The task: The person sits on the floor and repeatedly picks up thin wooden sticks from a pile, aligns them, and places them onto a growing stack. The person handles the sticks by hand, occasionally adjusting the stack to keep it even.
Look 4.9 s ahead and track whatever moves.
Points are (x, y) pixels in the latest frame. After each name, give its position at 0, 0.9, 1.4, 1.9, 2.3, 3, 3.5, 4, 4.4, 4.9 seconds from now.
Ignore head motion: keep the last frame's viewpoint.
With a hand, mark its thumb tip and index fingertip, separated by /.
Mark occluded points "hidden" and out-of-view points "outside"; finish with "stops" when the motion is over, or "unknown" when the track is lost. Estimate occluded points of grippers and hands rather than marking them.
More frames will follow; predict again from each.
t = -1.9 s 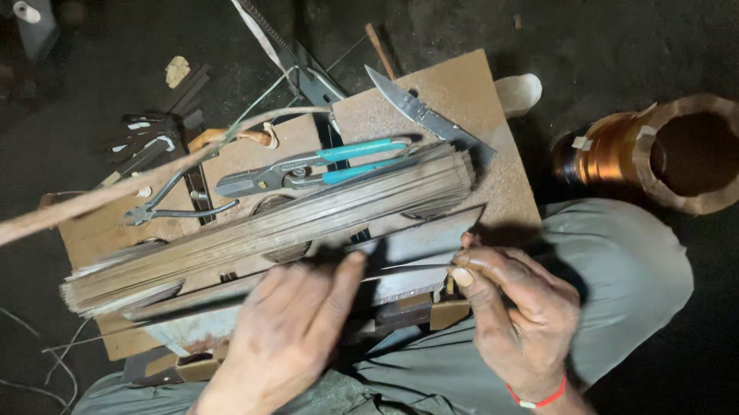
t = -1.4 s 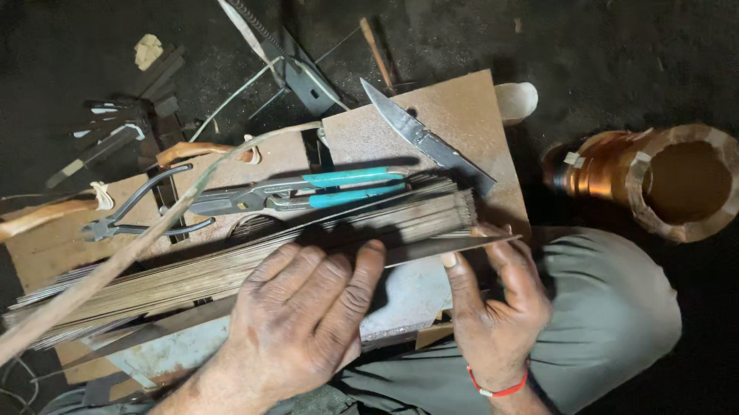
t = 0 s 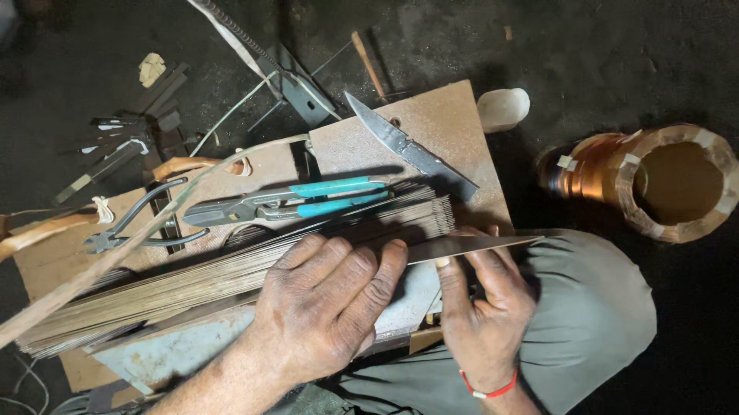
thin notched metal lamination sheet: (312, 277) (285, 322) (282, 315) (286, 318) (289, 321) (283, 321) (288, 307) hidden hidden hidden
left hand: (373, 318)/(396, 241) (217, 324)/(190, 320) (219, 321)/(193, 321) (214, 327)/(189, 331) (210, 329)/(191, 332) (207, 335)/(177, 340) (204, 331)/(207, 329) (215, 333)/(209, 327) (206, 318)/(205, 306) (207, 317)/(201, 300)
right hand: (443, 257)/(454, 234) (464, 317)/(452, 312) (454, 330)/(443, 318) (455, 330)/(445, 315) (447, 332)/(435, 315) (457, 325)/(445, 304) (434, 317)/(426, 292) (435, 293)/(427, 287) (413, 300)/(397, 263) (386, 290)/(381, 255)

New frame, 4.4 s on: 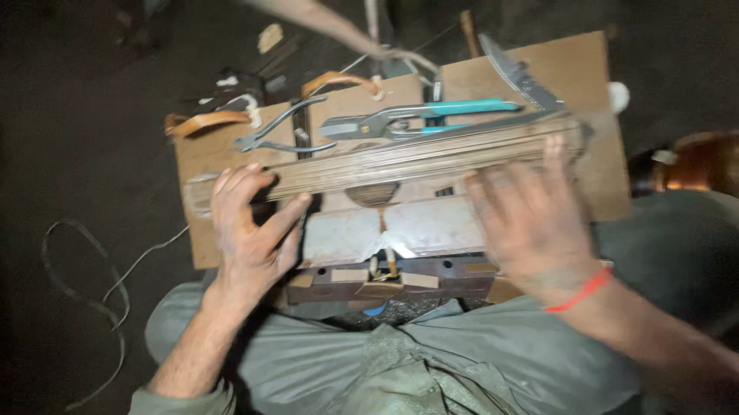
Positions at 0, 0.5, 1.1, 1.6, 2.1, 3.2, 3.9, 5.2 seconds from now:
thin notched metal lamination sheet: (390, 224) (390, 224) (390, 224) (385, 235) (366, 248) (261, 225) (174, 207) (171, 205)
left hand: (298, 217)/(305, 198) (295, 221)/(297, 198) (318, 211)/(305, 194) (372, 279)/(368, 207) (366, 287)/(373, 230) (201, 241)/(185, 230) (219, 242)/(170, 219) (226, 230)/(189, 207)
right hand: (483, 213)/(473, 176) (465, 193)/(466, 159) (480, 196)/(467, 166) (417, 252)/(413, 218) (407, 252)/(398, 205) (412, 208)/(401, 190) (264, 215)/(225, 187) (233, 219)/(194, 198)

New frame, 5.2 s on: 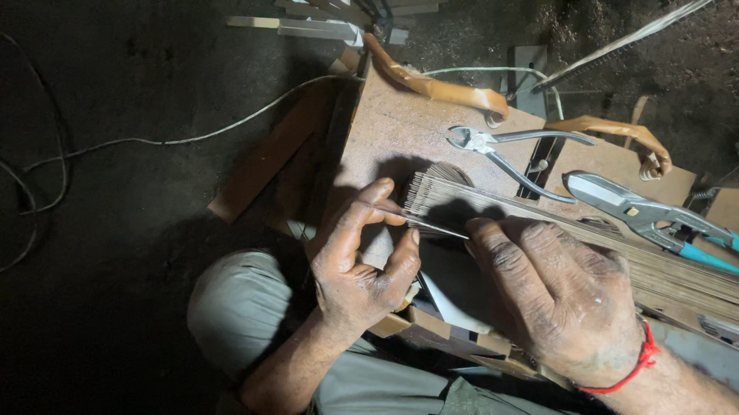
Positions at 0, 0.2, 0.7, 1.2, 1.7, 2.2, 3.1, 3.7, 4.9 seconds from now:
thin notched metal lamination sheet: (589, 274) (601, 275) (581, 281) (606, 274) (596, 287) (589, 284) (585, 278) (596, 275) (589, 264)
left hand: (407, 237)/(384, 186) (410, 234)/(374, 185) (380, 217)/(389, 200) (368, 219)/(370, 196) (390, 223)/(367, 222) (409, 219)/(383, 216) (422, 230)/(387, 227) (433, 224)/(402, 212) (463, 246)/(462, 228)
right hand: (498, 262)/(486, 217) (496, 263)/(482, 209) (639, 310)/(671, 297) (695, 317)/outside (711, 327)/outside (688, 311)/(720, 317) (681, 306)/(719, 312) (678, 296)/(737, 301) (715, 321)/(714, 307)

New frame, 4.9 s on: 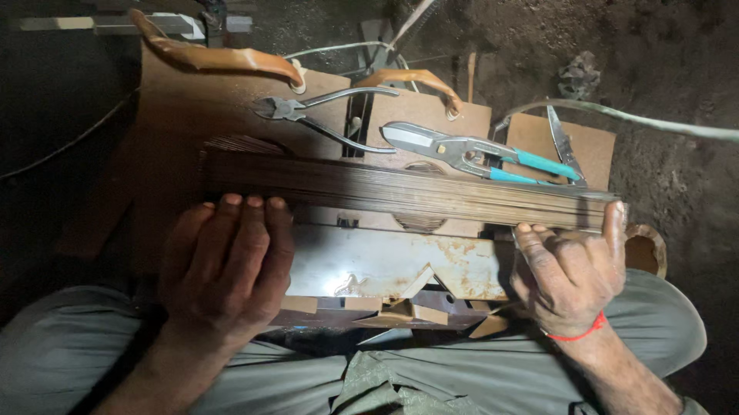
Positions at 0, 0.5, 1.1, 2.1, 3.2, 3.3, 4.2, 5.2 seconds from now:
thin notched metal lamination sheet: (416, 252) (416, 252) (416, 252) (425, 271) (447, 264) (465, 275) (515, 287) (496, 241)
left hand: (279, 220)/(279, 204) (278, 204)/(276, 207) (306, 214)/(283, 222) (400, 298)/(399, 249) (411, 298)/(429, 228) (425, 308)/(450, 240) (468, 307)/(516, 267) (531, 278)/(580, 227)
right hand: (525, 241)/(520, 230) (527, 242)/(526, 234) (524, 228)/(525, 234) (440, 310)/(447, 265) (446, 300)/(453, 255) (461, 311)/(477, 268) (590, 299)/(592, 293) (550, 258)/(568, 248)

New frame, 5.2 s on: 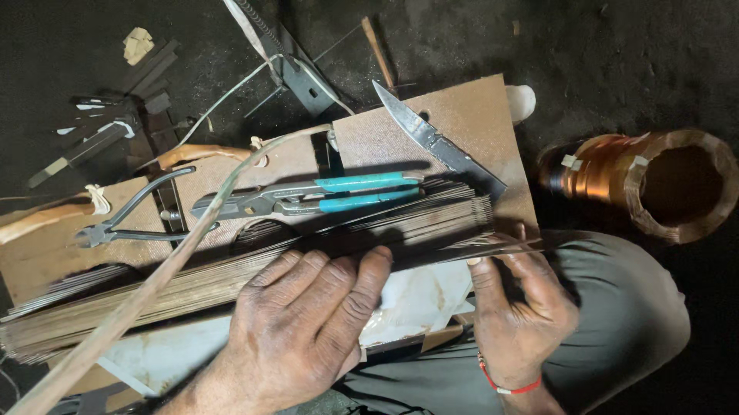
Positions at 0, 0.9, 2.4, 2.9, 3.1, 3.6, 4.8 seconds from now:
thin notched metal lamination sheet: (300, 284) (340, 282) (285, 314) (296, 316) (297, 321) (292, 314) (298, 311)
left hand: (351, 318)/(376, 245) (395, 317)/(427, 249) (217, 343)/(192, 340) (215, 338)/(200, 337) (209, 344)/(197, 339) (235, 331)/(198, 330) (223, 326)/(219, 328)
right hand: (475, 252)/(495, 234) (460, 254)/(469, 232) (499, 309)/(496, 276) (485, 319)/(482, 293) (484, 328)/(480, 297) (494, 303)/(485, 295) (475, 318)/(461, 299)

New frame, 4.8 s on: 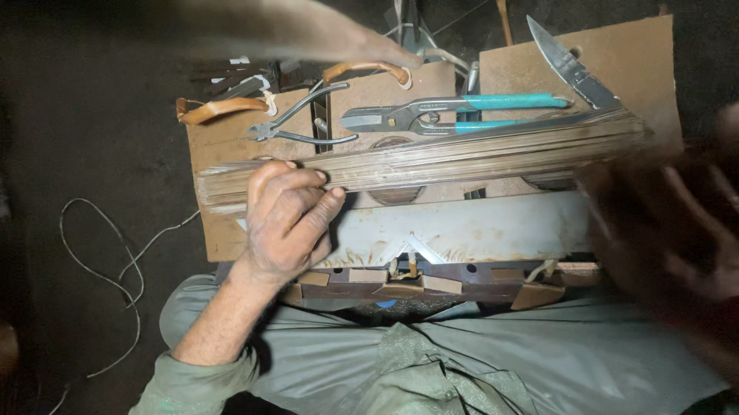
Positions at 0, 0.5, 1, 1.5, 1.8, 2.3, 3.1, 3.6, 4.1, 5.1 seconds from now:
thin notched metal lamination sheet: (411, 221) (411, 221) (411, 221) (405, 229) (396, 231) (396, 236) (316, 247) (287, 230) (226, 215) (193, 200)
left hand: (340, 198)/(339, 195) (319, 227)/(322, 217) (321, 203)/(323, 202) (391, 290)/(394, 226) (363, 264)/(362, 195) (371, 264)/(373, 206) (314, 247)/(294, 214) (221, 235)/(222, 224) (221, 230)/(178, 209) (223, 219)/(193, 212)
right hand: (582, 202)/(572, 177) (562, 198)/(557, 185) (564, 169)/(560, 165) (437, 252)/(433, 221) (441, 246)/(435, 217) (438, 249)/(428, 202) (398, 245)/(370, 202) (391, 219)/(374, 197) (299, 214)/(260, 180) (243, 207)/(208, 188)

